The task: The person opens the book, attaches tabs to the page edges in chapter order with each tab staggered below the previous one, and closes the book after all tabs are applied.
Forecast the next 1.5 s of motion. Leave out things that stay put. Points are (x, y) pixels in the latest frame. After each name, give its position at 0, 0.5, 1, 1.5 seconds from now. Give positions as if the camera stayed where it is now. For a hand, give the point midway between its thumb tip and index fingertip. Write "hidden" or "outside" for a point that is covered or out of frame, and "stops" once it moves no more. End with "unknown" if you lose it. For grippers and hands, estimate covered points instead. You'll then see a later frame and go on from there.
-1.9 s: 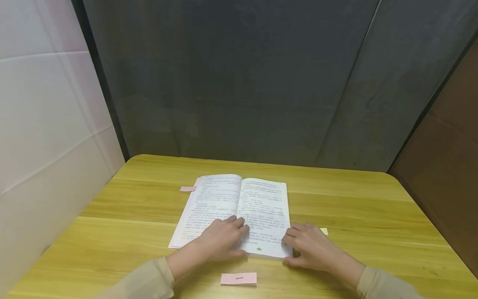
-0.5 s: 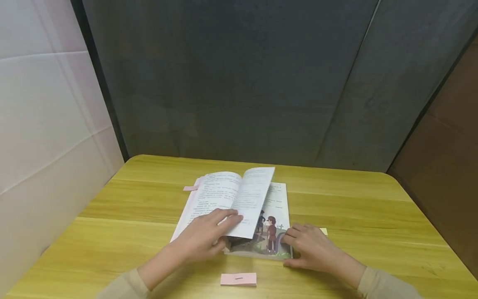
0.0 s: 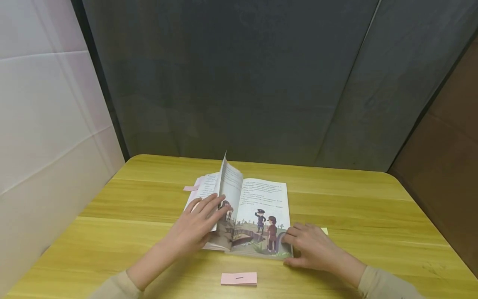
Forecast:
left hand: (211, 217) (220, 227) (236, 241) (236, 238)

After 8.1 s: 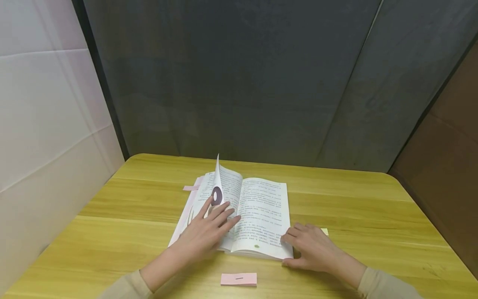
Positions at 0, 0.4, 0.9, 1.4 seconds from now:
left hand: (220, 227) (224, 232) (232, 242) (230, 239)

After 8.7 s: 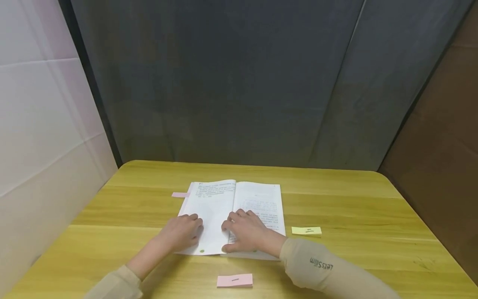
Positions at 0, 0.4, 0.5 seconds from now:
right hand: (213, 238) (223, 232) (226, 231)

